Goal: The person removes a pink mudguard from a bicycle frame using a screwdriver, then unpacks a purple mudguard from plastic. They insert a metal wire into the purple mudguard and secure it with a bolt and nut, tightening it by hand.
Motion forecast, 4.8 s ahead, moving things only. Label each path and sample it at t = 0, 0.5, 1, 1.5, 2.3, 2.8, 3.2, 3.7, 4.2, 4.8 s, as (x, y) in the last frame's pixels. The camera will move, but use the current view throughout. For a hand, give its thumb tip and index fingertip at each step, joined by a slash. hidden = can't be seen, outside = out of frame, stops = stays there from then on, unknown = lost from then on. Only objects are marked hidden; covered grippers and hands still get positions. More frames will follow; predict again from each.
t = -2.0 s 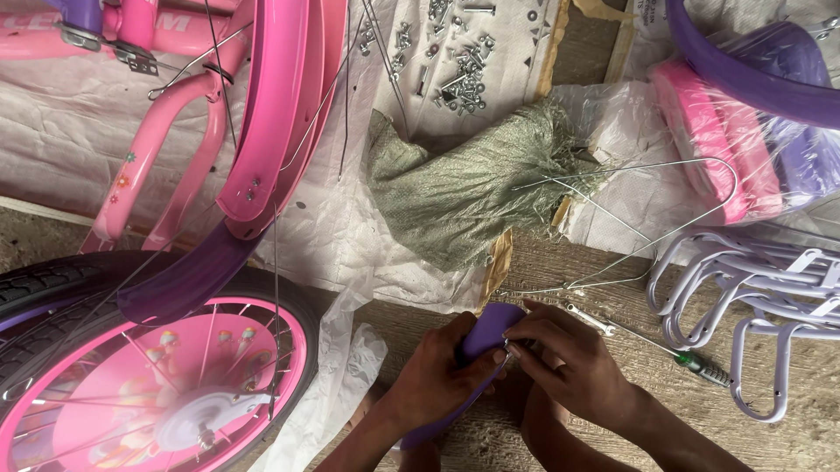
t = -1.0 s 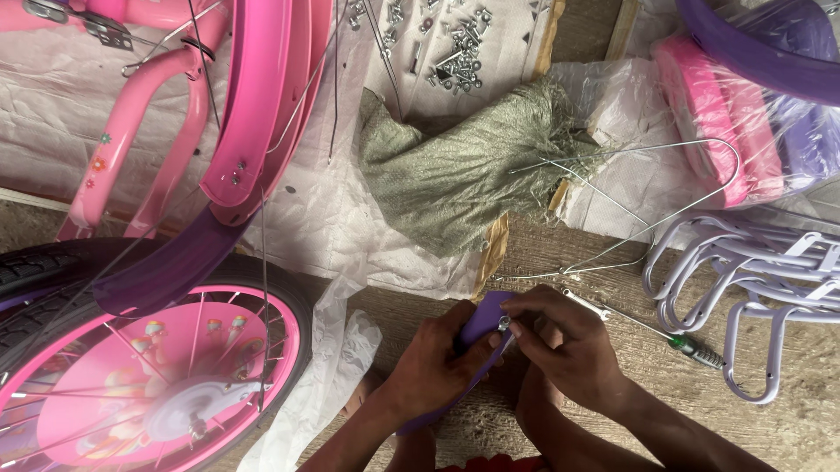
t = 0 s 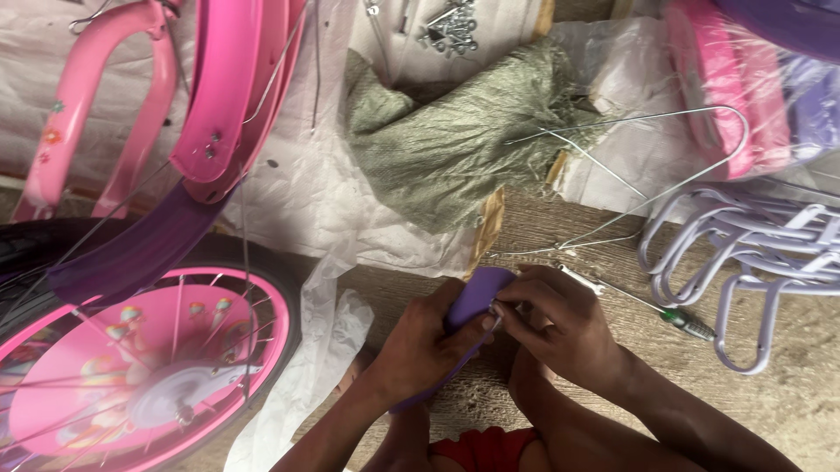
purple mudguard: (463, 321) (457, 331) (439, 343) (455, 353) (455, 339) (463, 336) (469, 337) (467, 337) (378, 345) (354, 375)
U-shaped metal wire stay: (693, 144) (693, 144) (595, 270) (501, 326) (506, 335) (473, 344) (474, 342) (471, 343) (412, 349) (408, 346)
small metal clip with bolt: (495, 311) (486, 307) (468, 301) (489, 338) (486, 336) (488, 340) (493, 344) (489, 342) (373, 319) (402, 344)
left hand: (489, 320)/(480, 309) (480, 323)/(477, 313) (462, 320)/(466, 311) (473, 358)/(468, 339) (476, 360)/(466, 331) (479, 362)/(461, 339) (481, 364)/(462, 343) (478, 364)/(455, 350) (366, 337)/(387, 298) (309, 367)/(330, 341)
right hand: (501, 310)/(505, 294) (666, 202)/(685, 189) (585, 272)/(577, 252) (543, 334)/(522, 306) (523, 339)/(554, 323) (508, 356)/(527, 344) (508, 356)/(508, 355) (516, 359)/(502, 333) (535, 319)/(508, 330) (558, 249)/(559, 261)

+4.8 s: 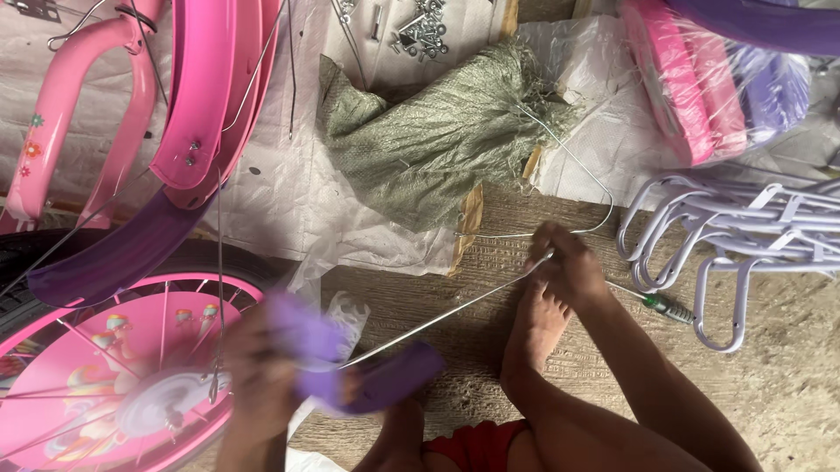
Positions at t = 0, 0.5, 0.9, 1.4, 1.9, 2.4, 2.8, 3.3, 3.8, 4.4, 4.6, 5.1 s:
purple mudguard: (339, 367) (395, 350) (421, 324) (435, 329) (437, 335) (440, 335) (445, 335) (450, 336) (447, 338) (454, 332) (453, 328) (446, 326)
U-shaped metal wire stay: (394, 341) (377, 332) (426, 315) (441, 320) (447, 323) (453, 321) (460, 319) (461, 329) (460, 326) (448, 329) (444, 329) (434, 329)
small metal clip with bolt: (385, 336) (411, 355) (452, 326) (464, 339) (468, 346) (464, 344) (473, 341) (485, 340) (480, 342) (475, 349) hidden hidden
left hand: (293, 360)/(315, 336) (398, 373)/(404, 341) (436, 350)/(423, 325) (452, 355)/(430, 338) (451, 370)/(434, 346) (442, 370)/(444, 338) (455, 364)/(451, 282) (461, 356)/(444, 312) (462, 365)/(460, 296) (469, 367)/(457, 321) (468, 361)/(452, 318) (463, 357)/(443, 319)
right hand: (540, 242)/(541, 254) (509, 278)/(506, 263) (504, 294)/(491, 272) (474, 337)/(467, 326) (478, 348)/(489, 341) (486, 343)/(477, 326) (502, 330)/(478, 309) (503, 337)/(481, 315) (500, 335)/(479, 315) (487, 349)/(476, 339) (486, 343)/(476, 336) (473, 344)/(465, 338)

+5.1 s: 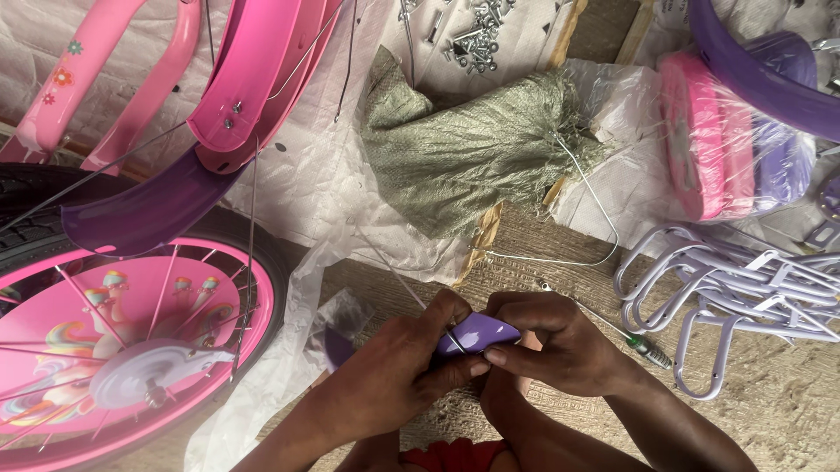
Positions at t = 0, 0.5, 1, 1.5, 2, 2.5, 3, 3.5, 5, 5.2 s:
purple mudguard: (466, 336) (457, 341) (455, 344) (458, 315) (462, 332) (459, 330) (464, 312) (459, 317) stops
U-shaped metal wire stay: (453, 337) (443, 344) (435, 335) (440, 309) (443, 320) (441, 321) (440, 307) (436, 313) (436, 326) (433, 320)
left hand: (485, 369)/(466, 328) (474, 376)/(463, 336) (463, 356)/(457, 329) (467, 325)/(465, 289) (466, 339)/(460, 311) (461, 344)/(460, 316) (459, 323)/(460, 302) (457, 329)/(458, 298) (456, 338)/(459, 314) (452, 335)/(457, 309)
right hand: (488, 358)/(480, 350) (480, 365)/(475, 345) (540, 68)/(540, 65) (494, 51)/(494, 32) (489, 53)/(493, 38) (497, 9)/outside unknown

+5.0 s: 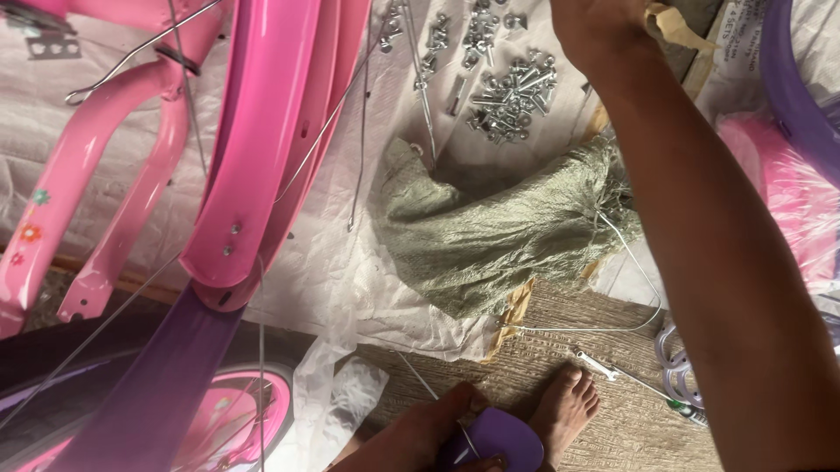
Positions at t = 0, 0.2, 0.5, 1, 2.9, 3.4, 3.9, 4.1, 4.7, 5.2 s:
purple mudguard: (496, 439) (494, 446) (486, 462) outside outside (506, 457) (491, 453) outside outside outside
U-shaped metal wire stay: (469, 439) (466, 442) (468, 449) (488, 459) (477, 449) (480, 447) (466, 440) (463, 438) (481, 437) (481, 415)
small silver bolt: hidden hidden hidden hidden hidden hidden hidden (551, 192) (534, 469) (520, 455)
left hand: (493, 463)/(492, 419) (490, 471)/(492, 423) outside/(490, 433) outside/(501, 457) outside/(499, 439) outside/(499, 410) (496, 471)/(483, 436) (492, 460)/(490, 421) (519, 456)/(513, 429) (523, 427)/(523, 408)

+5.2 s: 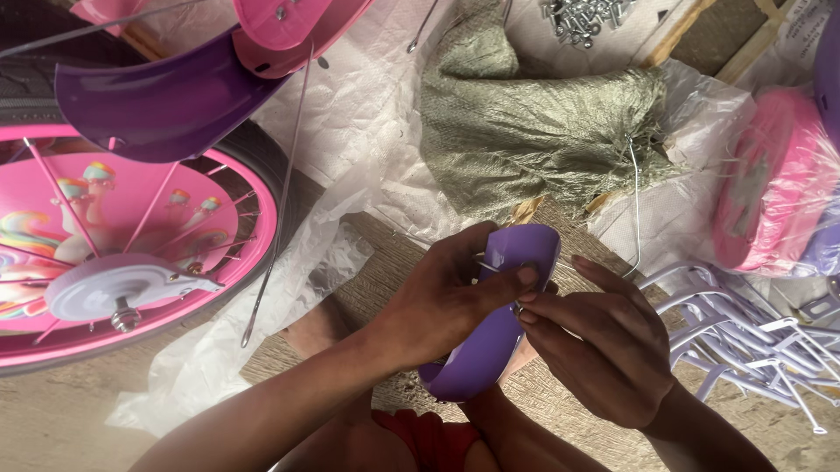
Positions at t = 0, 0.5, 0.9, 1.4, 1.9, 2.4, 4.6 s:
purple mudguard: (493, 321) (491, 317) (490, 320) (492, 317) (494, 317) (499, 320) (388, 309)
U-shaped metal wire stay: (488, 267) (487, 265) (488, 268) (490, 271) (492, 272) (493, 274) (378, 276)
small silver bolt: (517, 308) hidden hidden hidden (543, 294) (546, 302) (377, 249)
left hand: (532, 278)/(528, 273) (532, 274)/(532, 266) (531, 276)/(531, 267) (534, 278)/(530, 276) (536, 286)/(530, 279) (535, 287)/(532, 273) (367, 209)/(428, 232)
right hand: (523, 330)/(528, 312) (524, 321)/(526, 301) (526, 321)/(523, 298) (523, 323)/(531, 302) (536, 326)/(531, 308) (539, 326)/(532, 307) outside

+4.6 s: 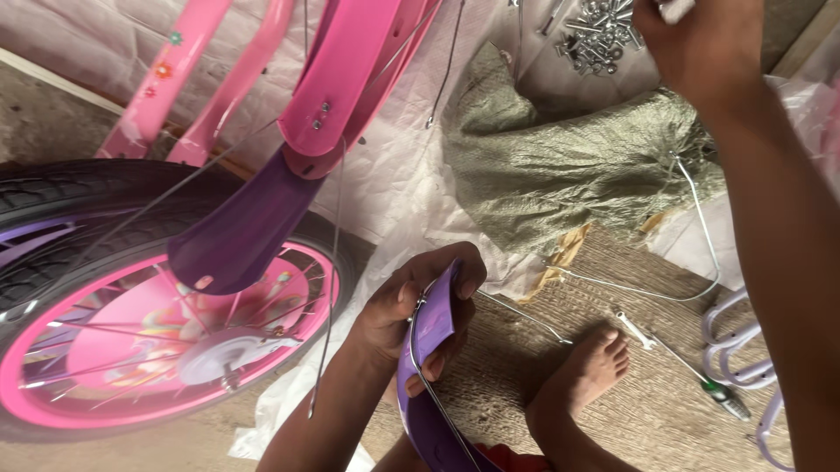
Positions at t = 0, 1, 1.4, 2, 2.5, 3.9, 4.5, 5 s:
purple mudguard: (427, 374) (553, 444) (568, 441) (578, 462) (582, 467) (580, 462) stops
U-shaped metal wire stay: (415, 344) (535, 441) (552, 438) (558, 453) (554, 451) (555, 441) (553, 438) (548, 436)
left hand: (397, 290)/(460, 293) outside/(592, 430) outside/(608, 438) outside/(623, 455) outside/(629, 442) outside/(635, 420) outside/(635, 402) outside/(625, 394)
right hand: (647, 4)/(657, 2) (598, 464)/(577, 437) (584, 471)/(590, 446) outside/(606, 453) outside/(605, 459) outside/(574, 433) (596, 468)/(585, 430) outside/(612, 441)

